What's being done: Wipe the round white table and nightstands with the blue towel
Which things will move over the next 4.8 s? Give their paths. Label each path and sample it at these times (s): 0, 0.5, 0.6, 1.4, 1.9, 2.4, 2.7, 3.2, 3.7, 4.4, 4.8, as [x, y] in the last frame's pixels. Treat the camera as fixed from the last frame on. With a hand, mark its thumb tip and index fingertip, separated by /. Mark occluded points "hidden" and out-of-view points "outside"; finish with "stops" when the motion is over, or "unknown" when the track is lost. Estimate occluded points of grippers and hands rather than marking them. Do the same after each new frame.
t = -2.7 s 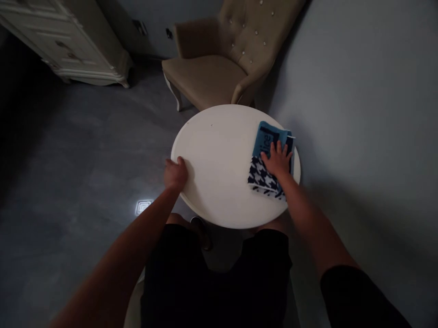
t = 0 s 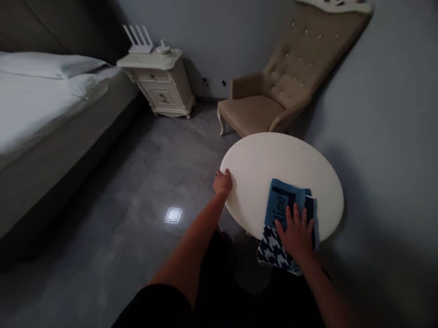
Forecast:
blue houndstooth towel: [288, 225] [300, 169] [301, 163] [285, 220] [290, 175] [292, 154] [286, 177] [277, 214] [288, 154] [272, 205] [269, 213]
right hand: [277, 218]/[286, 202] [292, 158]/[301, 154] [293, 151]/[302, 148] [274, 204]/[284, 191] [282, 164]/[293, 158] [283, 143]/[287, 136] [271, 168]/[280, 158] [255, 217]/[262, 198] [276, 143]/[283, 138] [256, 191]/[264, 177] [252, 201]/[259, 185]

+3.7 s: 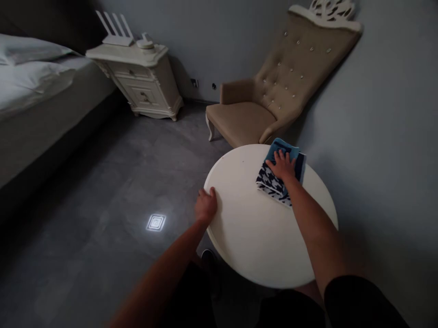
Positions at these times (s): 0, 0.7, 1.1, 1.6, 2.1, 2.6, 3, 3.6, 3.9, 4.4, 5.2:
blue houndstooth towel: [281, 171] [264, 235] [260, 247] [276, 166] [265, 197] [250, 245] [264, 174] [263, 179] [250, 239] [252, 207] [254, 181]
right hand: [268, 159]/[276, 152] [245, 218]/[255, 199] [240, 232]/[248, 210] [261, 155]/[270, 148] [250, 186]/[260, 174] [227, 240]/[235, 214] [249, 163]/[258, 154] [249, 168]/[258, 159] [229, 223]/[239, 202] [234, 195]/[243, 180] [240, 170]/[249, 159]

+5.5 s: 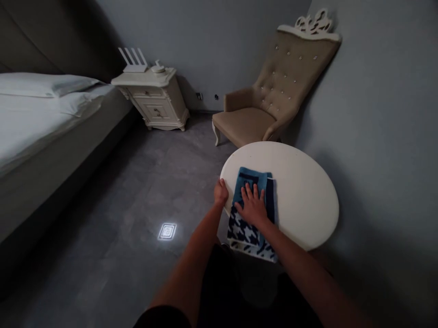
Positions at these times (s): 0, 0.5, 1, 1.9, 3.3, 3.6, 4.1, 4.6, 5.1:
blue houndstooth towel: [253, 212] [254, 187] [258, 156] [242, 195] [251, 220] [293, 237] [293, 234] [237, 205] [319, 233]
left hand: [221, 178]/[226, 180] [221, 179]/[225, 182] [221, 179]/[225, 182] [220, 182]/[232, 184] [215, 203]/[218, 207] [218, 185]/[221, 189] [223, 182]/[226, 185] [217, 239]/[218, 235] [221, 250]/[220, 238]
right hand: [235, 203]/[240, 187] [239, 178]/[247, 168] [245, 146]/[252, 141] [226, 188]/[231, 174] [230, 226]/[232, 204] [273, 240]/[274, 218] [269, 239]/[271, 217] [217, 218]/[221, 198] [300, 231]/[302, 214]

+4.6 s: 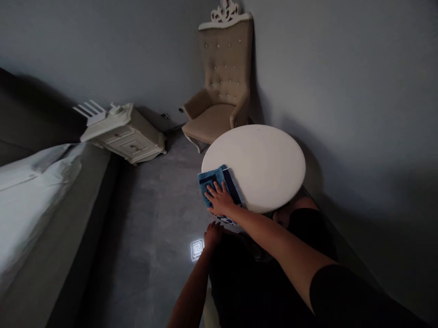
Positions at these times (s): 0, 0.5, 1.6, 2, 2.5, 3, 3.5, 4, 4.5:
blue houndstooth towel: [221, 193] [289, 184] [252, 183] [295, 175] [220, 188] [250, 178] [281, 169] [212, 183] [280, 165]
left hand: [221, 228]/[222, 225] [226, 234]/[224, 226] [221, 219]/[220, 225] [222, 229]/[214, 225] unknown
right hand: [208, 210]/[205, 194] [275, 190]/[274, 176] [237, 185]/[236, 173] [280, 171]/[280, 160] [206, 193]/[205, 180] [236, 180]/[235, 169] [264, 168]/[266, 157] [197, 187]/[197, 176] [265, 162]/[266, 152]

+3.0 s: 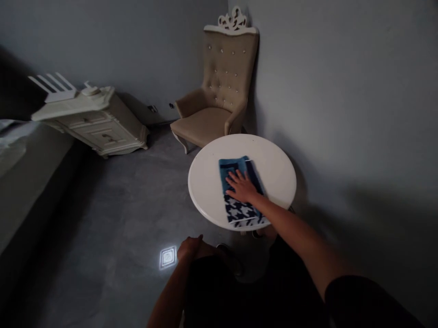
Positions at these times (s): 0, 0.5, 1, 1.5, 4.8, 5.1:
blue houndstooth towel: [242, 190] [274, 185] [199, 191] [273, 180] [247, 157] [199, 166]
right hand: [226, 192]/[226, 179] [257, 181]/[259, 170] [181, 195]/[182, 182] [258, 175]/[259, 165] [233, 151]/[239, 144] [184, 165]/[187, 156]

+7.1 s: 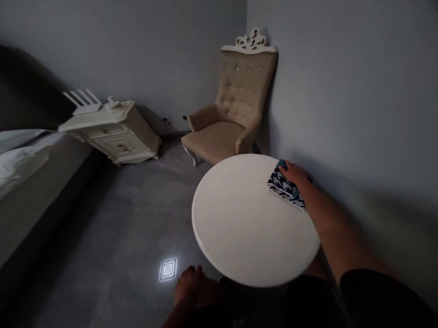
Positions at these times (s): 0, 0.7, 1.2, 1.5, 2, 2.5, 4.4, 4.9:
blue houndstooth towel: [289, 184] [300, 255] [232, 254] [209, 224] [218, 179] [266, 169] [248, 258] [245, 259]
right hand: [279, 167]/[285, 161] [288, 251]/[294, 232] [213, 278]/[211, 247] [188, 230]/[191, 212] [204, 173]/[208, 169] [255, 154]/[262, 153] [224, 261]/[232, 234] [225, 278]/[225, 246]

